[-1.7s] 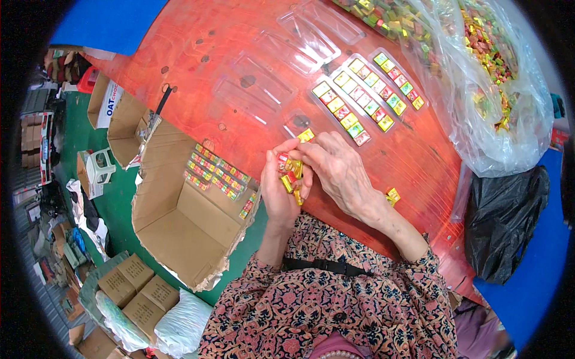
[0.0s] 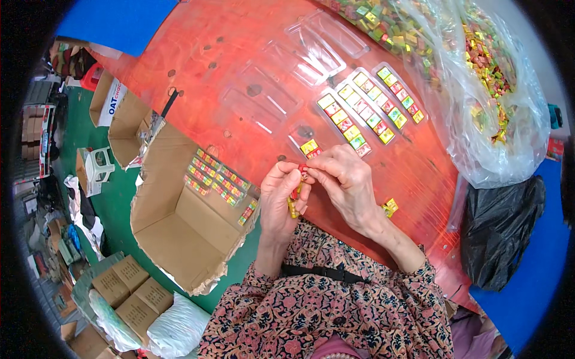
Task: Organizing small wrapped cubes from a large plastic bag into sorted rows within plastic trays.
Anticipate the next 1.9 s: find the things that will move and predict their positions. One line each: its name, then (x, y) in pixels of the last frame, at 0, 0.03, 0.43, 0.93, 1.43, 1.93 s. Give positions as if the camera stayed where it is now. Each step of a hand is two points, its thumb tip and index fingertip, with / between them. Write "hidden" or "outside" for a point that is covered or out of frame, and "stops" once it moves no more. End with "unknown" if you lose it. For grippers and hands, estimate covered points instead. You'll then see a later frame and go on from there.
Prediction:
red wrapped cube: (303, 170) (302, 170) (306, 168) (308, 166) (305, 137) (307, 134)
left hand: (293, 171)/(296, 170) (292, 171)/(296, 170) (295, 170)/(300, 171) (298, 172)/(306, 164) (288, 164)/(293, 153) (291, 163)/(296, 151)
right hand: (315, 170)/(314, 164) (315, 170)/(314, 163) (312, 173)/(314, 162) (318, 163)/(316, 160) (313, 134)/(315, 127) (315, 128)/(317, 122)

